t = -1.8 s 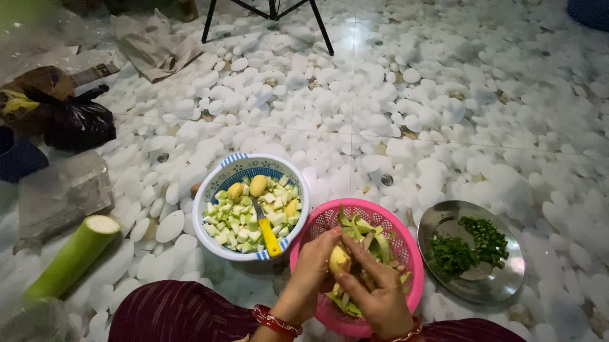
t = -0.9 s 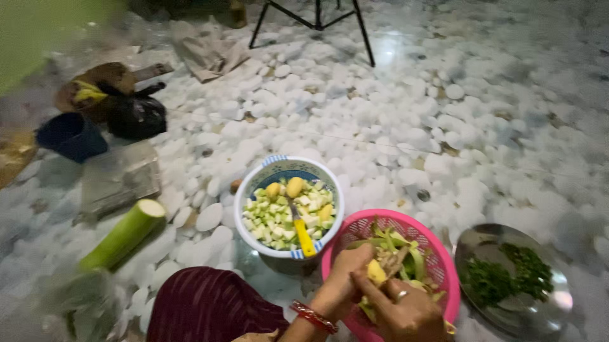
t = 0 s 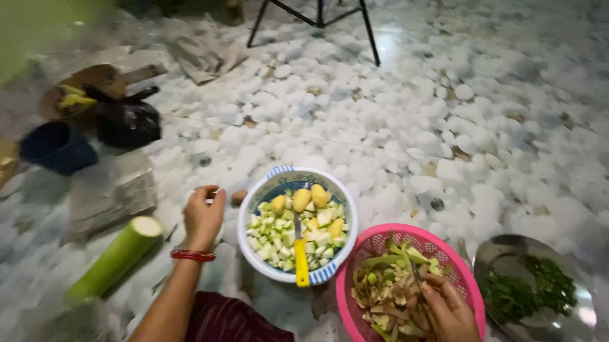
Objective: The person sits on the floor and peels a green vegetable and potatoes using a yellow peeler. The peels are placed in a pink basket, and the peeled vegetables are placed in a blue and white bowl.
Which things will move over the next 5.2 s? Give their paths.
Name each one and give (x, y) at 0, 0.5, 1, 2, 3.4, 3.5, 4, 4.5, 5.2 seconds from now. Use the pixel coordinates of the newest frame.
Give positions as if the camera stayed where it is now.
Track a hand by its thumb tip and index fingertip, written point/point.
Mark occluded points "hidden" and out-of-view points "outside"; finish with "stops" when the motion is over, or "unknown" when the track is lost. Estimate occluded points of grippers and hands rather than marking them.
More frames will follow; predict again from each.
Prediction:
small brown-skinned potato: (239, 198) (227, 197) (217, 197) (424, 306) (409, 317) (410, 316) (410, 306) (401, 308) (405, 310)
vegetable peeler: (416, 275) (435, 281) (425, 273) (438, 305) (443, 331) (444, 334) (440, 329) (435, 324) (434, 327)
left hand: (222, 191)/(215, 188) (252, 198)/(255, 190) (234, 194)/(227, 192) (415, 284)/(424, 292) (408, 290)/(430, 293) (407, 289)/(430, 292) (400, 280)/(426, 296) (399, 287)/(424, 284) (400, 288)/(424, 288)
right hand: (429, 292)/(423, 281) (445, 274)/(430, 275) (423, 289)/(424, 260) (424, 326)/(431, 279) outside/(429, 307) outside/(436, 296) outside/(421, 321) (413, 341)/(425, 285) (408, 341)/(423, 288)

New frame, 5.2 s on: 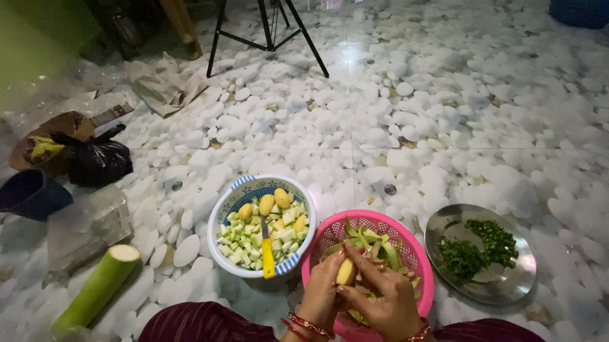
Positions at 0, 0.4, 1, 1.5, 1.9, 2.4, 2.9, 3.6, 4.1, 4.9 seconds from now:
vegetable peeler: (360, 274) (360, 292) (361, 287) hidden hidden hidden (360, 275) hidden hidden (359, 280)
left hand: (337, 252)/(359, 250) (333, 246)/(362, 256) (337, 248)/(360, 255) (334, 253)/(358, 255) (345, 253)/(363, 256) (335, 251)/(354, 254) (337, 255)/(350, 259) (330, 248)/(339, 255) (335, 248)/(344, 253) (336, 245)/(349, 249)
right hand: (342, 290)/(348, 245) (344, 301)/(327, 280) (345, 291)/(329, 272) (343, 284)/(343, 248) (344, 289)/(339, 261) (340, 287)/(345, 248) (343, 279)/(347, 243) (350, 285)/(354, 253) (339, 297)/(335, 261) (346, 290)/(333, 270)

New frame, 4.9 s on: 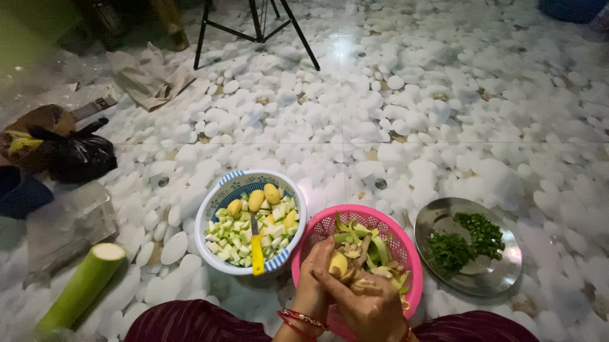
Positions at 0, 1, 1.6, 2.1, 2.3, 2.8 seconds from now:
vegetable peeler: (349, 278) (352, 266) (357, 262) (360, 259) (362, 258) (349, 274)
left hand: (326, 243)/(340, 246) (326, 247)/(339, 256) (325, 252)/(337, 251) (324, 244)/(340, 249) (337, 254)/(348, 256) (328, 248)/(342, 247)
right hand: (336, 289)/(323, 269) (339, 270)/(343, 236) (339, 274)/(330, 247) (343, 264)/(340, 238) (353, 256)/(355, 228) (336, 280)/(340, 246)

